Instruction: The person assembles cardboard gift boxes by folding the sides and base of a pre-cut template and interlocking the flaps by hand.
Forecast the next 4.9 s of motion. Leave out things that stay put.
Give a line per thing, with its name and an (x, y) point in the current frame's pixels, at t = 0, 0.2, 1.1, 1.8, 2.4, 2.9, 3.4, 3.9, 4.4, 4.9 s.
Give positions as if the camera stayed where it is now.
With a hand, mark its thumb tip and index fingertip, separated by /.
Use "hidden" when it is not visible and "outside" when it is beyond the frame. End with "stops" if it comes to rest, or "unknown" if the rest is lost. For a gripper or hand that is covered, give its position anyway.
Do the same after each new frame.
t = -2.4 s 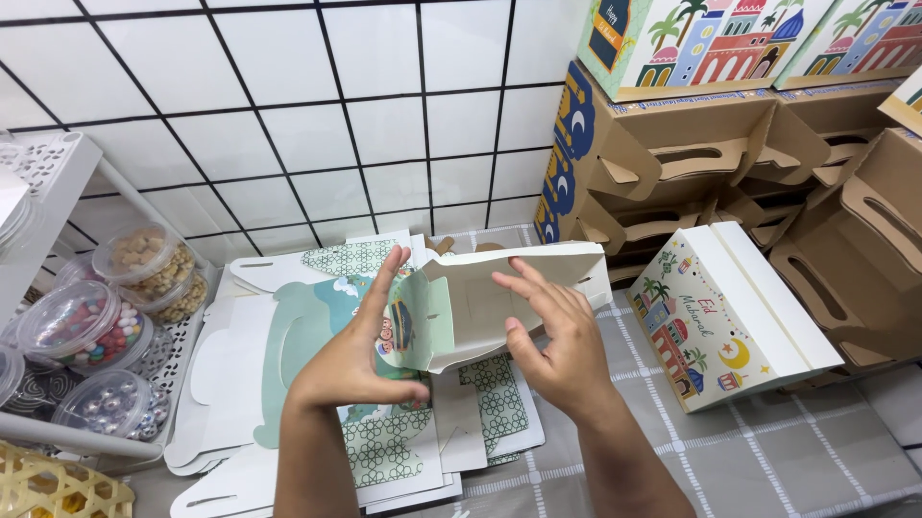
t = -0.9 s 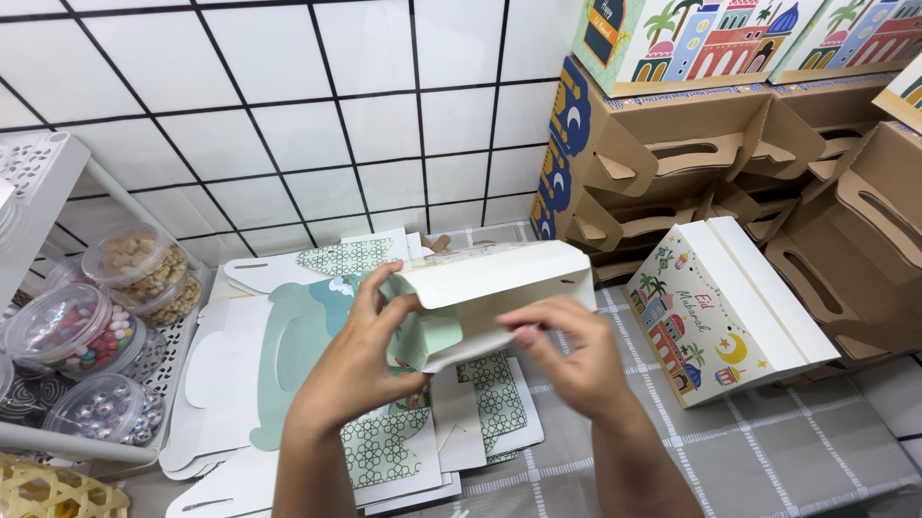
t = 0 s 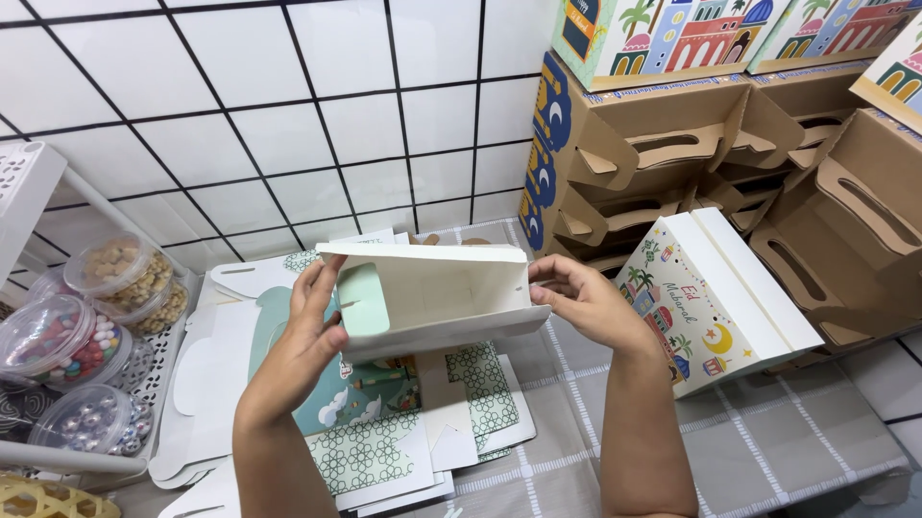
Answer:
green and white Eid Mubarak gift box: (432, 298) (433, 302) (444, 316) (454, 308) (452, 305) (451, 305) (454, 305) (426, 270) stops
left hand: (349, 328)/(341, 251) (360, 388)/(340, 266) (390, 412)/(379, 281) (387, 370)/(370, 304) (381, 359)/(364, 300) (381, 354)/(361, 300) (387, 359)/(367, 301) (323, 268)/(307, 267) (405, 292)/(386, 263) (418, 319)/(385, 264)
right hand: (527, 288)/(521, 271) (539, 289)/(528, 237) (526, 296)/(533, 253) (509, 285)/(518, 259) (518, 260)/(519, 248) (521, 258)/(525, 249) (534, 253)/(536, 258) (524, 284)/(519, 233) (498, 296)/(494, 263) (494, 296)/(490, 271)

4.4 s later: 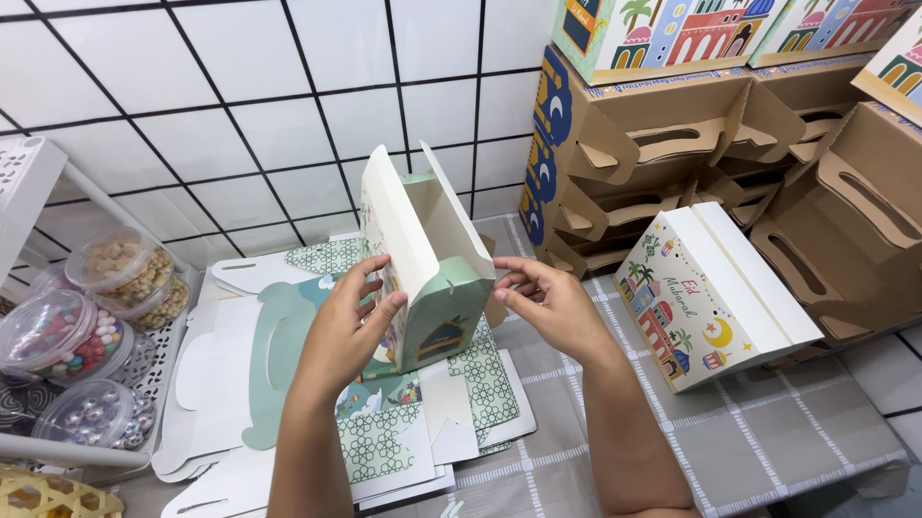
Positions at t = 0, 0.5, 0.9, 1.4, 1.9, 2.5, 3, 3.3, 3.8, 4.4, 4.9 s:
green and white Eid Mubarak gift box: (425, 266) (428, 267) (432, 264) (461, 291) (469, 303) (482, 295) (442, 293) (406, 305) (409, 320) (439, 319) (451, 314)
left hand: (404, 290)/(385, 260) (417, 317)/(384, 261) (397, 307)/(386, 259) (372, 294)/(392, 270) (397, 294)/(403, 287) (452, 356)/(412, 276) (378, 361)/(356, 288) (321, 376)/(284, 297) (320, 379)/(293, 297) (353, 370)/(322, 292) (390, 365)/(389, 305)
right hand: (498, 294)/(494, 261) (494, 294)/(489, 268) (483, 303)/(481, 283) (460, 332)/(458, 286) (452, 342)/(451, 318) (459, 312)/(468, 301) (550, 306)/(559, 240) (525, 391)/(527, 285) (526, 386)/(528, 298) (537, 367)/(539, 284) (495, 319)/(506, 312)

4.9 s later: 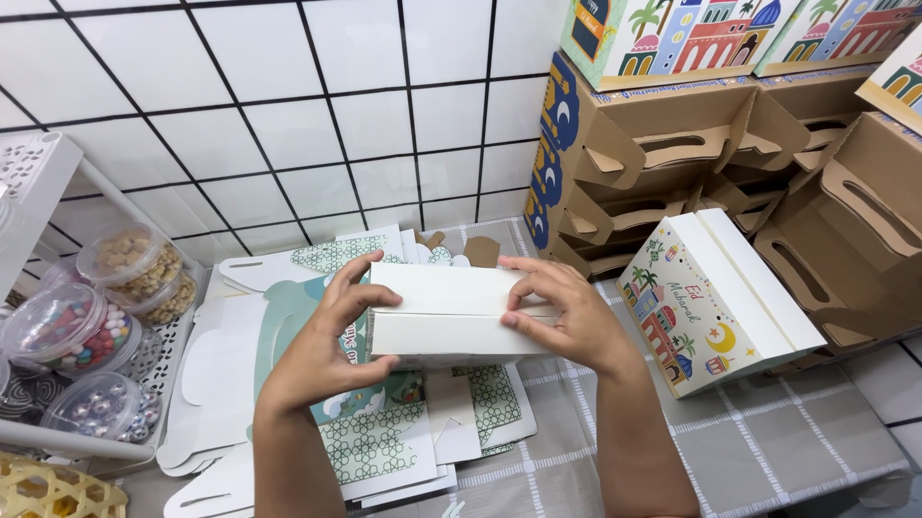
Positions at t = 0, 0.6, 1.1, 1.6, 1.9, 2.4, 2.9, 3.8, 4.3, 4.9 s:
green and white Eid Mubarak gift box: (458, 314) (462, 313) (455, 326) (462, 320) (460, 323) (474, 318) (500, 322) (502, 320) (503, 324) (487, 349)
left hand: (397, 364)/(398, 304) (422, 315)/(413, 299) (417, 329)/(413, 302) (398, 328)/(418, 298) (394, 323)/(412, 299) (391, 314)/(427, 298) (455, 372)/(449, 307) (450, 354)/(475, 330) (481, 376)/(481, 335) (480, 425)/(455, 291)
right hand: (502, 319)/(512, 313) (499, 310)/(502, 295) (492, 324)/(493, 313) (447, 371)/(452, 327) (452, 372)/(455, 332) (469, 362)/(461, 322) (472, 371)/(473, 329) (520, 329)/(536, 283) (504, 327)/(508, 303) (508, 362)/(516, 335)

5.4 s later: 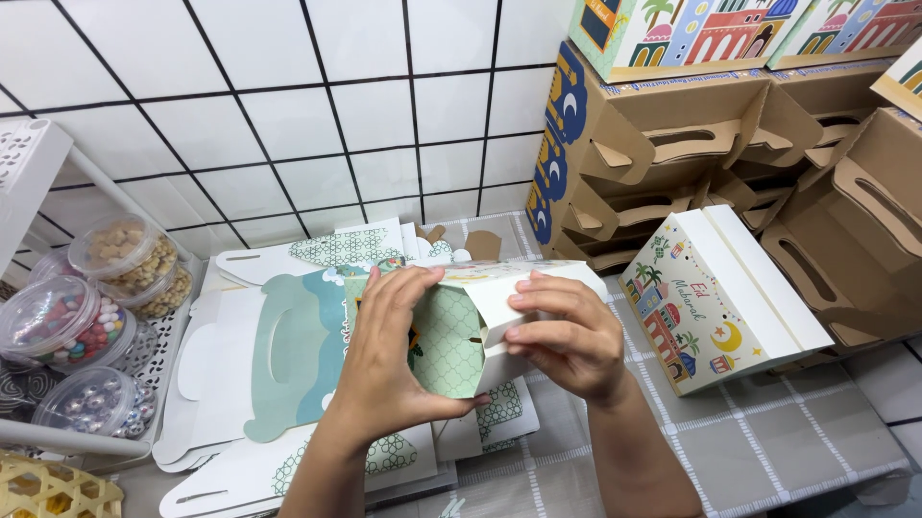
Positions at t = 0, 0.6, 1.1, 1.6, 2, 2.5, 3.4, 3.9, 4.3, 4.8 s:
left hand: (487, 404)/(439, 275) (490, 390)/(431, 271) (499, 397)/(446, 272) (496, 385)/(442, 287) (495, 400)/(493, 324) (490, 402)/(484, 351) (502, 395)/(455, 301) (506, 396)/(468, 327) (501, 392)/(471, 328) (504, 379)/(459, 326)
right hand: (516, 349)/(512, 330) (500, 350)/(501, 328) (515, 328)/(503, 324) (490, 360)/(491, 339) (506, 351)/(506, 295) (506, 342)/(508, 315) (497, 367)/(494, 328) (501, 366)/(497, 326) (495, 362)/(491, 332) (491, 395)/(482, 311)

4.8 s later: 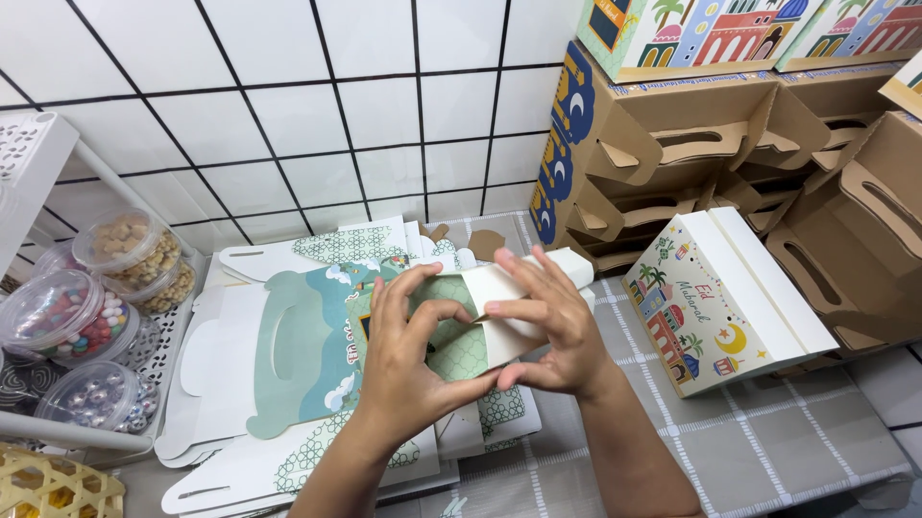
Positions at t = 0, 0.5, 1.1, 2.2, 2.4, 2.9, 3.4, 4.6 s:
green and white Eid Mubarak gift box: (478, 322) (477, 325) (479, 342) (478, 354) (480, 356) (488, 372) (484, 372) (485, 388)
left hand: (511, 375)/(466, 322) (496, 386)/(477, 307) (491, 364)/(499, 354) (465, 390)/(484, 386) (465, 396)/(489, 386) (447, 390)/(492, 379) (447, 381)/(493, 378) (447, 367)/(485, 354)
right hand: (497, 391)/(490, 308) (517, 359)/(490, 297) (536, 392)/(498, 342) (508, 390)/(499, 374) (514, 390)/(504, 372) (526, 395)/(521, 382) (524, 377)/(520, 382) (530, 367)/(521, 364)

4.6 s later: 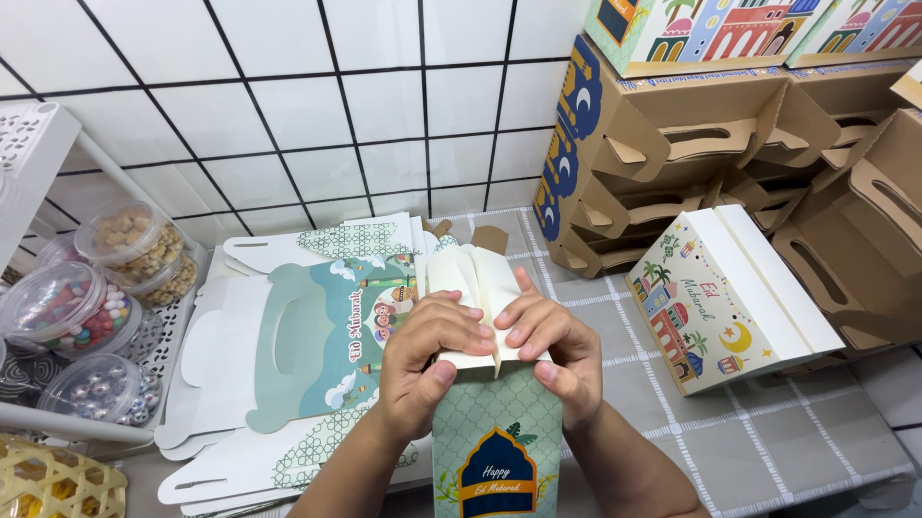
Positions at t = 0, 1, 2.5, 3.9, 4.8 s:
green and white Eid Mubarak gift box: (490, 386) (497, 385) (474, 350) (497, 386) (497, 384)
left hand: (452, 364)/(490, 351) (459, 371)/(492, 353) (501, 391)/(470, 308) (448, 342)/(472, 315) (454, 341)/(478, 308)
right hand: (535, 365)/(526, 362) (541, 371)/(517, 374) (542, 342)/(553, 324) (533, 341)/(492, 287) (538, 334)/(493, 315)

